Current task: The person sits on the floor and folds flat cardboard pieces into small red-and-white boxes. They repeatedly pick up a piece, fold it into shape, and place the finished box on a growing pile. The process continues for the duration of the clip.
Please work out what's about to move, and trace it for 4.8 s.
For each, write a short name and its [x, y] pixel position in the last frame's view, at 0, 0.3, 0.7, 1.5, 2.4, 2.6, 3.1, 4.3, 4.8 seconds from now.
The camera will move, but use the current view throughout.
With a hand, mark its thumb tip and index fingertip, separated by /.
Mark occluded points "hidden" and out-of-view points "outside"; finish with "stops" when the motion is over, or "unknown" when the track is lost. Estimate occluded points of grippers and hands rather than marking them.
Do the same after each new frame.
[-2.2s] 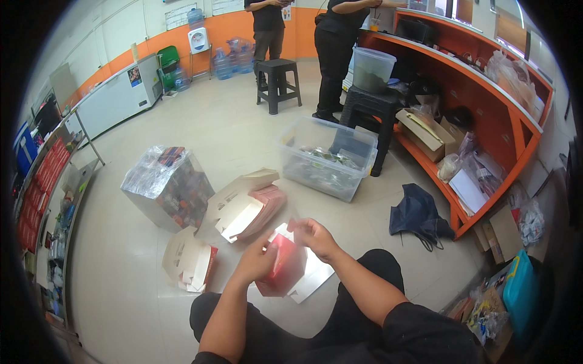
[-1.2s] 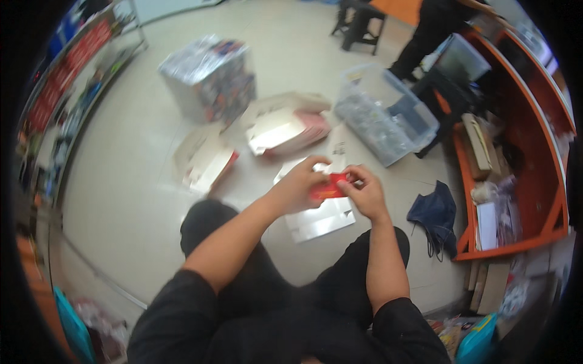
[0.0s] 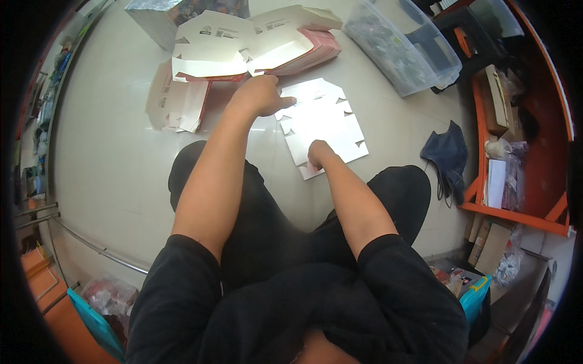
red-and-white cardboard box: [321, 126] [321, 126] [321, 126] [321, 126] [326, 121] [331, 123] [309, 104] [326, 101] [337, 97]
dark blue cloth bag with strings: [446, 157] [446, 157] [446, 157] [446, 157] [446, 157] [446, 157] [446, 157] [412, 162] [401, 158]
left hand: [291, 102]/[271, 85] [269, 89]/[256, 84] [264, 94]/[258, 81] [306, 143]/[306, 112] [302, 123]/[300, 97] [307, 106]/[292, 91] [285, 105]/[288, 97] [301, 107]/[301, 98] [311, 104]/[313, 95]
right hand: [310, 164]/[315, 161] [283, 114]/[288, 111] [277, 76]/[279, 71] [327, 176]/[331, 172] [290, 149]/[291, 145] [301, 129]/[304, 125] [382, 129]/[381, 112] [395, 173]/[405, 177] [406, 185]/[415, 183]

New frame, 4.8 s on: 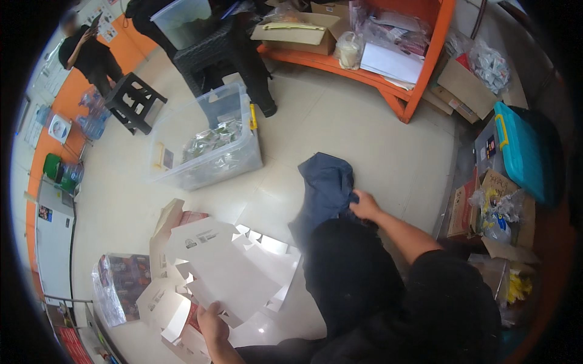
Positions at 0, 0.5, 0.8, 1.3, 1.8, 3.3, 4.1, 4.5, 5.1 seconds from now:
red-and-white cardboard box: [224, 268] [199, 264] [164, 268] [185, 286] [174, 312] [167, 324] [175, 321] [169, 328] [211, 313]
left hand: [215, 304]/[213, 291] [200, 307]/[194, 293] [183, 316]/[172, 299] [189, 316]/[173, 318] [175, 322]/[172, 313] [178, 325]/[185, 310] [180, 320]/[187, 307] [182, 321]/[183, 306] [200, 320]/[206, 307]
right hand: [351, 200]/[357, 184] [299, 51]/[298, 47] [192, 223]/[190, 241] [196, 283]/[203, 286] [199, 309]/[182, 305] [210, 322]/[195, 323] [204, 317]/[191, 313] [204, 310]/[192, 304] [196, 287]/[190, 273]

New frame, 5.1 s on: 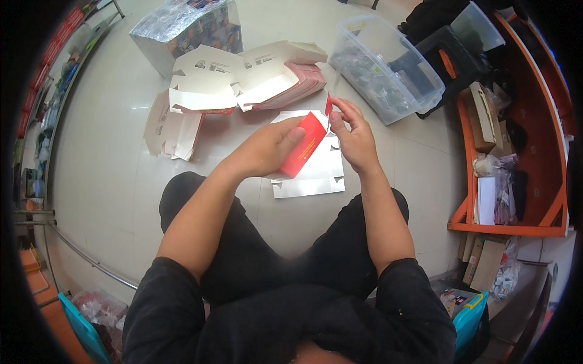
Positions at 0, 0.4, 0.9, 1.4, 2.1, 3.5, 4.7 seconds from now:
red-and-white cardboard box: [305, 141] [307, 136] [303, 145] [302, 98] [230, 90] [227, 123] [227, 123]
red-and-white cardboard box: [312, 173] [312, 173] [312, 173] [312, 173] [312, 173] [296, 112] [291, 91]
left hand: [302, 133]/[306, 132] [290, 98]/[290, 112] [293, 108]/[292, 118] [298, 115]/[270, 94] [299, 133]/[279, 103] [308, 131]/[308, 140] [304, 110]/[323, 113]
right hand: [330, 115]/[329, 102] [317, 128]/[328, 116] [306, 163]/[306, 135] [307, 139]/[313, 107] [290, 186]/[308, 171] [309, 142]/[312, 145] [317, 153]/[323, 133]

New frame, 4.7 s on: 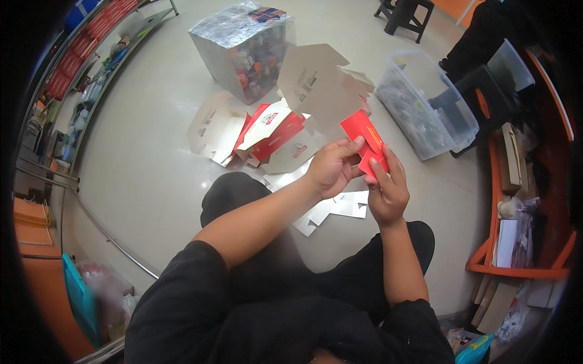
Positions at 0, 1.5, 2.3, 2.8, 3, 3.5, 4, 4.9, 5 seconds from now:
red-and-white cardboard box: [344, 116] [362, 170] [393, 130] stops
red-and-white cardboard box: [310, 211] [310, 211] [310, 211] [324, 180] [324, 151] [352, 144] [366, 132] [373, 173] [373, 172]
left hand: [358, 136]/[372, 141] [356, 172]/[369, 144] [336, 130]/[331, 127] [340, 160]/[327, 154] [355, 157]/[345, 167] [351, 131]/[357, 133] [355, 138]/[369, 143] [358, 160]/[361, 158] [356, 159]/[359, 151]
right hand: [364, 176]/[371, 158] [364, 186]/[366, 169] [311, 209]/[327, 212] [352, 184]/[359, 183] [351, 167]/[356, 170] [353, 198]/[359, 176] [365, 173]/[372, 159] [388, 157]/[389, 150] [384, 162]/[389, 153]

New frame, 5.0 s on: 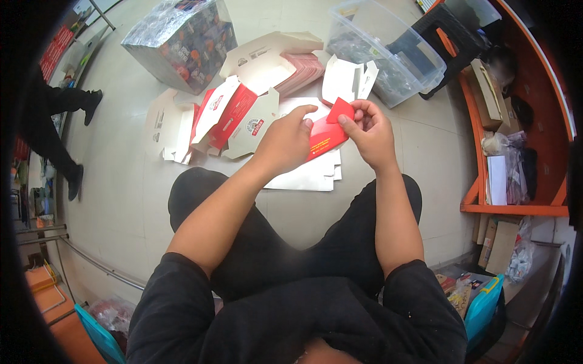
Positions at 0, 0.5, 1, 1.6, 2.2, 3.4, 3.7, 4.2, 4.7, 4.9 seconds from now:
red-and-white cardboard box: [326, 133] [327, 128] [333, 132] [335, 82] [357, 80] stops
red-and-white cardboard box: [302, 175] [302, 175] [302, 175] [302, 175] [296, 148] [303, 103] [298, 91] [326, 136] [324, 127] [324, 132]
left hand: [309, 122]/[312, 112] [313, 124]/[317, 99] [316, 117]/[322, 94] [286, 87]/[275, 64] [274, 89]/[269, 82] [277, 87]/[303, 88] [294, 95]/[323, 96] [318, 141]/[322, 123] [312, 135]/[321, 110] [310, 136]/[321, 105]
right hand: [341, 118]/[346, 107] [326, 144]/[329, 131] [329, 132]/[332, 128] [329, 138]/[344, 102] [330, 163]/[335, 163] [317, 150]/[318, 130] [317, 135]/[321, 113] [352, 105]/[347, 96] [331, 135]/[337, 116] [331, 135]/[333, 119]

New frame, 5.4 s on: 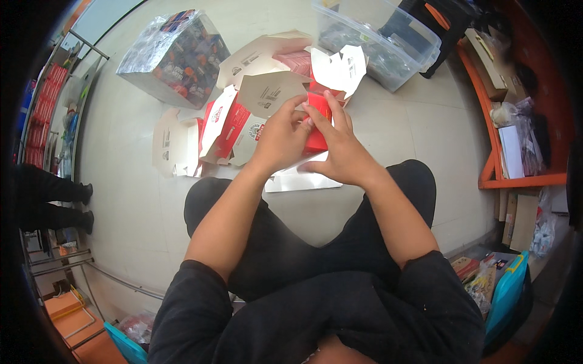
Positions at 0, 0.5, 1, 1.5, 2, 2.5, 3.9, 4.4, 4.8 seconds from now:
red-and-white cardboard box: [299, 109] [335, 53] stops
red-and-white cardboard box: [299, 177] [299, 177] [262, 149] [222, 133] [279, 92] [280, 95] [306, 123] [309, 124] [290, 48]
left hand: [311, 121]/[303, 96] [291, 113]/[279, 94] [293, 123]/[282, 114] [294, 114]/[297, 115] [293, 94]/[313, 91] [304, 107]/[314, 102] [308, 133]/[304, 91] [309, 119]/[297, 82] [285, 98]/[279, 85]
right hand: [304, 158]/[309, 107] [317, 161]/[335, 141] [332, 156]/[336, 154] [300, 143]/[303, 120] [319, 148]/[318, 133] [337, 118]/[325, 97] [329, 128]/[328, 113] [323, 137]/[324, 99] [320, 165]/[323, 147]

